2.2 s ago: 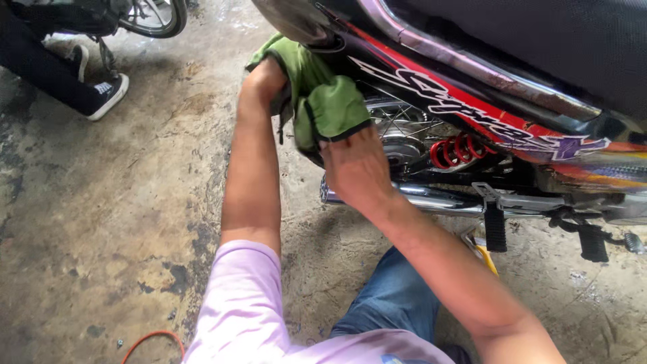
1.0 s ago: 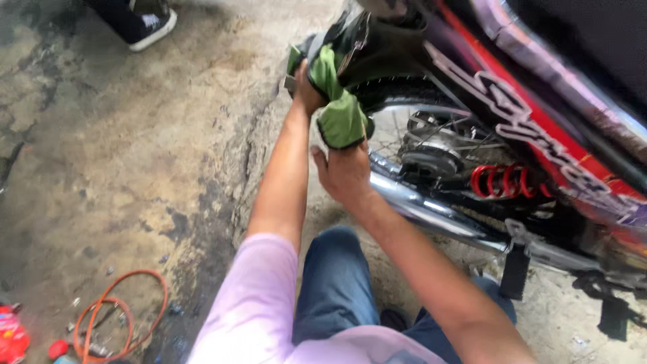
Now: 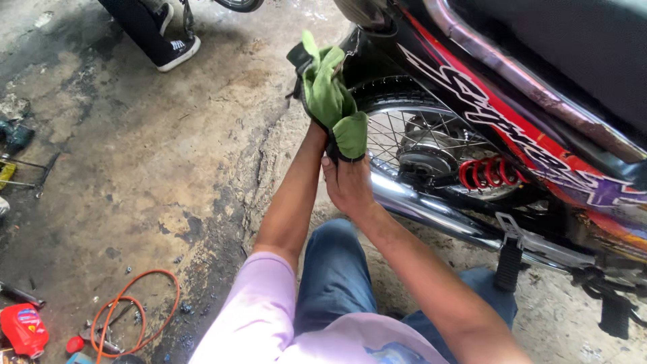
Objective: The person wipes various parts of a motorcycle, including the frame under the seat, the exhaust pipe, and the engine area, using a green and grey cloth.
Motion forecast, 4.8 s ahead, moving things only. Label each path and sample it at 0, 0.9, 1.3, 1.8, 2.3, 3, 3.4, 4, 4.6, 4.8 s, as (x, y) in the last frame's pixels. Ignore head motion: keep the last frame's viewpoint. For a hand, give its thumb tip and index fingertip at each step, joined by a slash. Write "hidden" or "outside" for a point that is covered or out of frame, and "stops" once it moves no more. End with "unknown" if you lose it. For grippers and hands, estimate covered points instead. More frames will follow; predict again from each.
green and grey cloth: (331, 99) (396, 108) (376, 92) (404, 110) (387, 110) (335, 107) (346, 82) (325, 102) (325, 95) (412, 18)
left hand: (341, 92)/(337, 72) (406, 114)/(402, 90) (404, 114)/(401, 92) (410, 114)/(403, 92) (392, 105)/(379, 88) (341, 89)/(331, 74) (372, 36)/(374, 20) (346, 70)/(342, 66) (370, 71)/(356, 43) (403, 39)/outside
right hand: (326, 163)/(334, 138) (377, 157)/(392, 135) (369, 147)/(386, 119) (388, 153)/(410, 122) (402, 149)/(425, 118) (338, 138)/(347, 111) (329, 137)/(341, 104) (306, 136)/(322, 110) (323, 137)/(347, 124) (400, 68)/(463, 40)

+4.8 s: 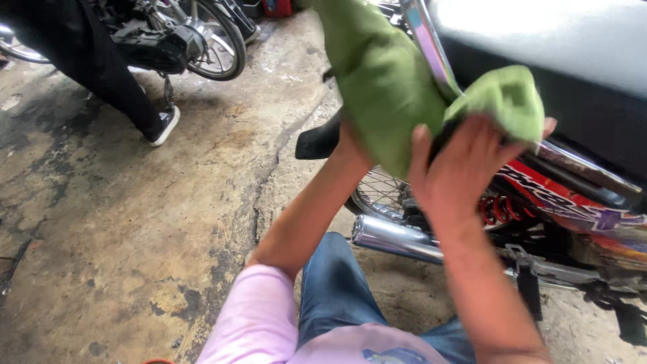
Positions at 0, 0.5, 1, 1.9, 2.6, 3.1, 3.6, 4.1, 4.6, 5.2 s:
green and grey cloth: (414, 96) (369, 46) (370, 39) (366, 28) (480, 101) outside outside hidden hidden hidden
black motorcycle seat: (561, 66) (561, 66) (561, 66) (561, 66) (561, 66) (645, 101) (594, 122) outside hidden hidden
left hand: (404, 110)/(388, 78) (349, 78)/(347, 51) (355, 78)/(356, 64) (350, 43)/(349, 47) (470, 55)/(479, 67) (476, 26)/(451, 38) (452, 4)/(403, 40) unknown
right hand: (414, 139)/(469, 115) (405, 52)/(438, 5) (395, 32)/(423, 21) (412, 28)/(425, 17) (540, 54)/(491, 92) outside outside unknown

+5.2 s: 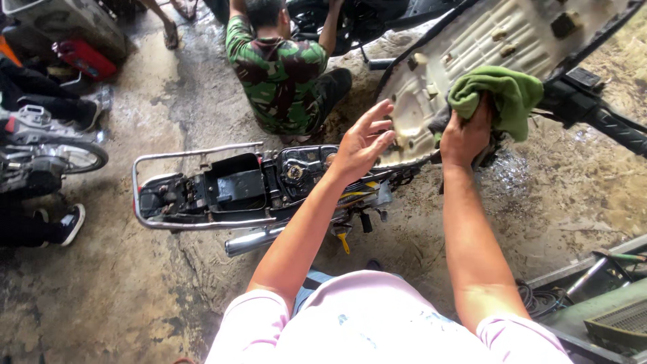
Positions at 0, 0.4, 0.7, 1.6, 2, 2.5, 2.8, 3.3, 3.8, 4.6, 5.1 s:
green and grey cloth: (493, 98) (346, 122) (270, 180) (221, 201) (236, 188) (223, 191) (215, 186) (174, 173) (163, 191) (166, 166) (181, 160)
black motorcycle seat: (495, 61) (400, 121) stops
left hand: (393, 139)/(389, 102) (340, 143)/(339, 127) (234, 164)/(245, 163) (189, 215)/(186, 205) (202, 209)/(196, 196) (203, 209)/(197, 204) (199, 207)/(196, 197) (163, 207)/(163, 208) (151, 216)/(147, 218) (168, 186)/(142, 162) (168, 161)/(162, 144)
right hand: (460, 104)/(486, 90) (331, 162)/(343, 128) (289, 168)/(290, 157) (253, 177)/(271, 170) (235, 191)/(249, 175) (215, 217)/(224, 207) (206, 209)/(214, 204) (169, 198)/(163, 190) (168, 199)/(165, 193) (178, 160)/(172, 159) (183, 191)/(194, 159)

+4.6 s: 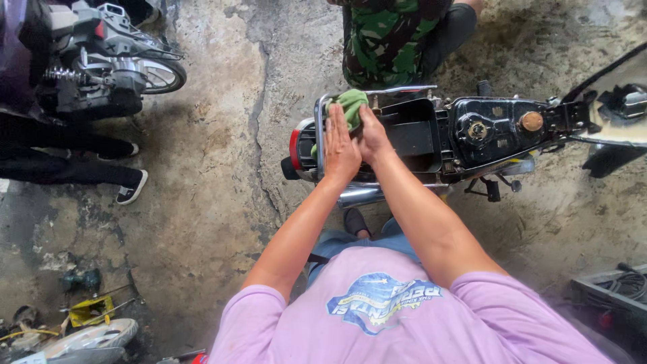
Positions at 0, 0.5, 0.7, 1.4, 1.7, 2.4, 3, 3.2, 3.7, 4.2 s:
green and grey cloth: (349, 109) (419, 111) (445, 129) (525, 157) (533, 143) (504, 128) (491, 121) (478, 123) (500, 115) (492, 118)
left hand: (354, 136)/(334, 103) (423, 114)/(427, 89) (459, 92)/(459, 81) (559, 126)/(544, 127) (544, 116)/(526, 109) (484, 148)/(475, 124) (475, 171)/(462, 144) (481, 167)/(461, 140) (487, 168)/(495, 141) (468, 189)/(474, 159)
right hand: (357, 103)/(344, 100) (400, 150)/(409, 107) (452, 154)/(457, 126) (517, 158)/(522, 126) (552, 167)/(563, 158) (495, 140)/(518, 118) (471, 139)/(467, 121) (468, 120)/(471, 98) (522, 112)/(538, 97) (493, 151)/(497, 129)

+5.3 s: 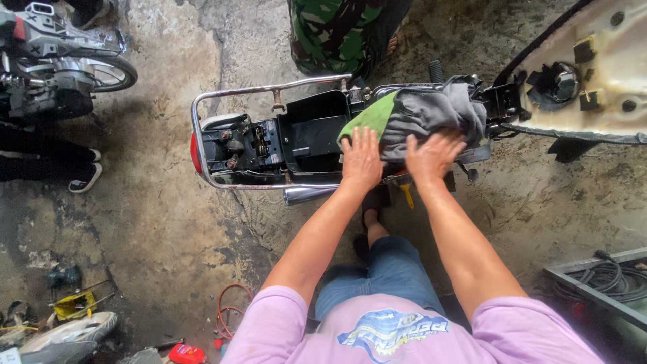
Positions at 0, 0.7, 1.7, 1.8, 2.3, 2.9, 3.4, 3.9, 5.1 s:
green and grey cloth: (417, 119) (397, 113) (392, 90) (396, 97) (438, 107) (448, 104) (377, 128) (496, 109) (357, 111)
left hand: (379, 163)/(373, 136) (354, 177)/(359, 154) (351, 124)/(355, 114) (358, 106)/(363, 91) (428, 109)/(432, 82) (399, 117)/(407, 103) (320, 118)/(316, 103) (394, 143)/(408, 124) (332, 174)/(330, 160)
right hand: (408, 140)/(437, 132) (371, 147)/(371, 134) (411, 96)/(402, 94) (405, 108)/(397, 107) (449, 121)/(438, 114) (459, 125)/(464, 121) (401, 150)/(396, 145) (539, 84)/(544, 61) (355, 112)/(359, 104)

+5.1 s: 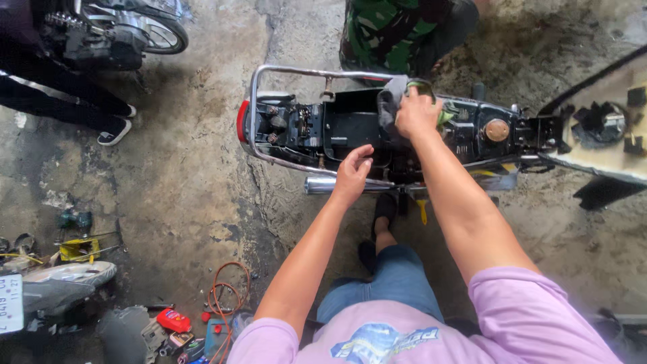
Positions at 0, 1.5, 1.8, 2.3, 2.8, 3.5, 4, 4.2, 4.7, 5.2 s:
green and grey cloth: (404, 106) (329, 101) (322, 111) (301, 180) (308, 148) (291, 121) (280, 114) (277, 112) (273, 111) (281, 120)
left hand: (369, 161)/(370, 146) (299, 148)/(281, 134) (289, 155)/(278, 142) (266, 168)/(302, 165) (279, 154)/(284, 145) (246, 127)/(239, 128) (236, 128)/(229, 126) (233, 126)/(226, 122) (239, 131)/(233, 125) (251, 134)/(247, 128)
right hand: (403, 107)/(408, 100) (301, 133)/(308, 128) (299, 143)/(308, 140) (300, 190)/(303, 180) (312, 124)/(317, 95) (279, 132)/(283, 131) (262, 135)/(253, 130) (264, 130)/(256, 121) (269, 126)/(270, 118) (292, 117)/(294, 115)

